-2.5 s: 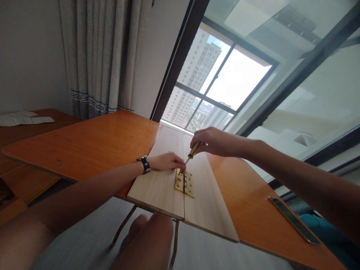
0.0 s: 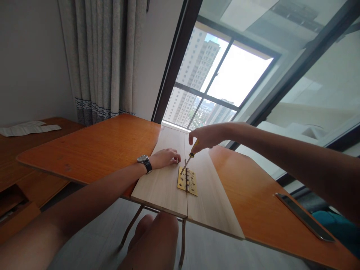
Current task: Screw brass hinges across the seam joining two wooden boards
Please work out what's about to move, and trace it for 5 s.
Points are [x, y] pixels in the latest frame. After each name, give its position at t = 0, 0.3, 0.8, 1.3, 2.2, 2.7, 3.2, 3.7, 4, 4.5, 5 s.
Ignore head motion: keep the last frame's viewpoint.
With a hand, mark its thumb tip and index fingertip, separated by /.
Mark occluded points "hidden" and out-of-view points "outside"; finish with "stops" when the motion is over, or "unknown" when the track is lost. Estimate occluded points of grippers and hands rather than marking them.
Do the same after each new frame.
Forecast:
yellow and black screwdriver: [192, 154] [188, 155] [192, 156] [192, 155] [191, 154] [190, 153] [192, 156] [190, 155] [194, 153] [215, 154] [221, 161]
left hand: [177, 162]/[179, 164] [176, 162]/[181, 164] [178, 161]/[179, 165] [177, 160]/[179, 163] [175, 155]/[176, 158] [176, 156]/[177, 159] [177, 157]/[178, 160] [177, 157]/[178, 160] [178, 157]/[178, 158] [186, 171]/[185, 171] [187, 179]/[186, 177]
right hand: [192, 155]/[192, 148] [189, 152]/[191, 150] [193, 152]/[200, 151] [192, 156]/[193, 150] [191, 155]/[195, 154] [188, 154]/[197, 155] [195, 155]/[197, 154] [190, 156]/[199, 156] [188, 153]/[205, 158] [216, 152]/[222, 160] [224, 161]/[227, 168]

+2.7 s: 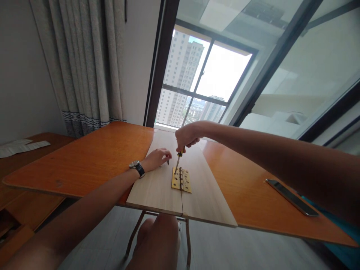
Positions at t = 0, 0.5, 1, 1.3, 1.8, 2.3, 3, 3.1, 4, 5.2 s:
yellow and black screwdriver: [180, 154] [182, 156] [180, 156] [183, 153] [204, 151] [209, 157] [204, 163] [202, 163] [190, 157] [189, 159]
small metal screw: [168, 162] [169, 162] [168, 162] [168, 162] hidden hidden hidden hidden hidden [176, 176]
left hand: [169, 158]/[171, 160] [170, 159]/[171, 162] [170, 159]/[171, 161] [171, 158]/[171, 159] [179, 171]/[178, 172] [180, 179]/[179, 177] [179, 181]/[179, 178] [179, 182]/[179, 179] [180, 181]/[179, 179] [176, 194]/[187, 172]
right hand: [178, 154]/[187, 154] [184, 155]/[187, 153] [180, 157]/[189, 156] [178, 153]/[193, 157] [204, 149]/[211, 157] [210, 158]/[215, 163] [204, 163]/[209, 167] [202, 164]/[207, 167] [195, 156]/[193, 157] [193, 158]/[189, 161]

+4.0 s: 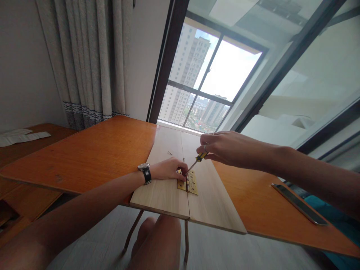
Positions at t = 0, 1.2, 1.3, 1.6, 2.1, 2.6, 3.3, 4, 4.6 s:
left hand: [186, 182]/[185, 180] [182, 195]/[193, 172] [182, 194]/[193, 173] [181, 193]/[195, 171] [182, 192]/[195, 171] [181, 193]/[193, 177] [186, 181]/[185, 181] [183, 189]/[184, 181] [183, 187]/[186, 182]
right hand: [205, 157]/[202, 158] [203, 159]/[199, 161] [203, 159]/[199, 162] [203, 160]/[197, 160] [202, 158]/[197, 160] [193, 151]/[192, 151] [193, 154]/[194, 154] [195, 155]/[194, 156] [198, 156]/[198, 157]

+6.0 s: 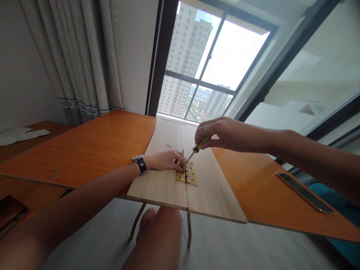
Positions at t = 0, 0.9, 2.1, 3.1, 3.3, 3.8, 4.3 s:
yellow and black screwdriver: [196, 149] [192, 149] [191, 149] [193, 150] [192, 150] [189, 150] [187, 147]
right hand: [199, 147]/[199, 149] [197, 145]/[195, 146] [190, 146]/[189, 141] [193, 149]/[181, 139] [188, 151]/[181, 145] [189, 151]/[174, 143] [186, 146]/[170, 135]

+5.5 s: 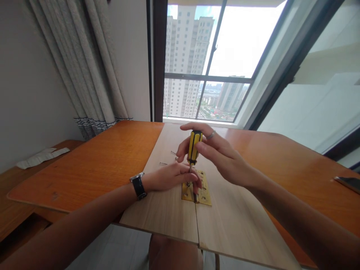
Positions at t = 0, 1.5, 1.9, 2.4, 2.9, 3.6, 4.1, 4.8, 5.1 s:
yellow and black screwdriver: [193, 154] [194, 157] [191, 154] [199, 161] [198, 156] [198, 156] [197, 154] [200, 154] [200, 160]
left hand: [201, 177]/[201, 191] [198, 181]/[197, 195] [197, 181]/[197, 192] [196, 185]/[191, 181] [195, 184]/[193, 182] [194, 182]/[193, 183] [195, 181]/[195, 184] [196, 176]/[197, 184] [197, 184]/[196, 185]
right hand: [195, 145]/[181, 131] [197, 166]/[186, 170] [188, 169]/[184, 176] [183, 180]/[192, 178] [187, 173]/[189, 177] [195, 168]/[184, 166] [197, 166]/[186, 160] [199, 164]/[188, 153] [190, 177]/[193, 170]

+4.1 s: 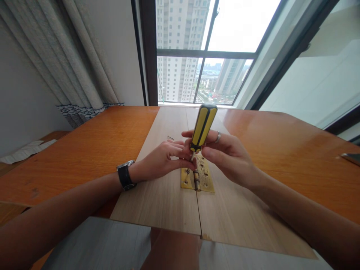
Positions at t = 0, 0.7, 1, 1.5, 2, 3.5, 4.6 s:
yellow and black screwdriver: [200, 136] [204, 135] [204, 143] [203, 140] [208, 137] [206, 133] hidden
left hand: [196, 168]/[196, 171] [197, 162]/[198, 172] [199, 171]/[197, 172] [199, 166]/[200, 177] [198, 162]/[200, 175] [197, 165]/[196, 168] [175, 141]/[182, 144]
right hand: [200, 151]/[184, 144] [202, 148]/[187, 135] [191, 165]/[195, 156] [197, 153]/[191, 136] [211, 141]/[199, 121] [209, 136]/[197, 112] unknown

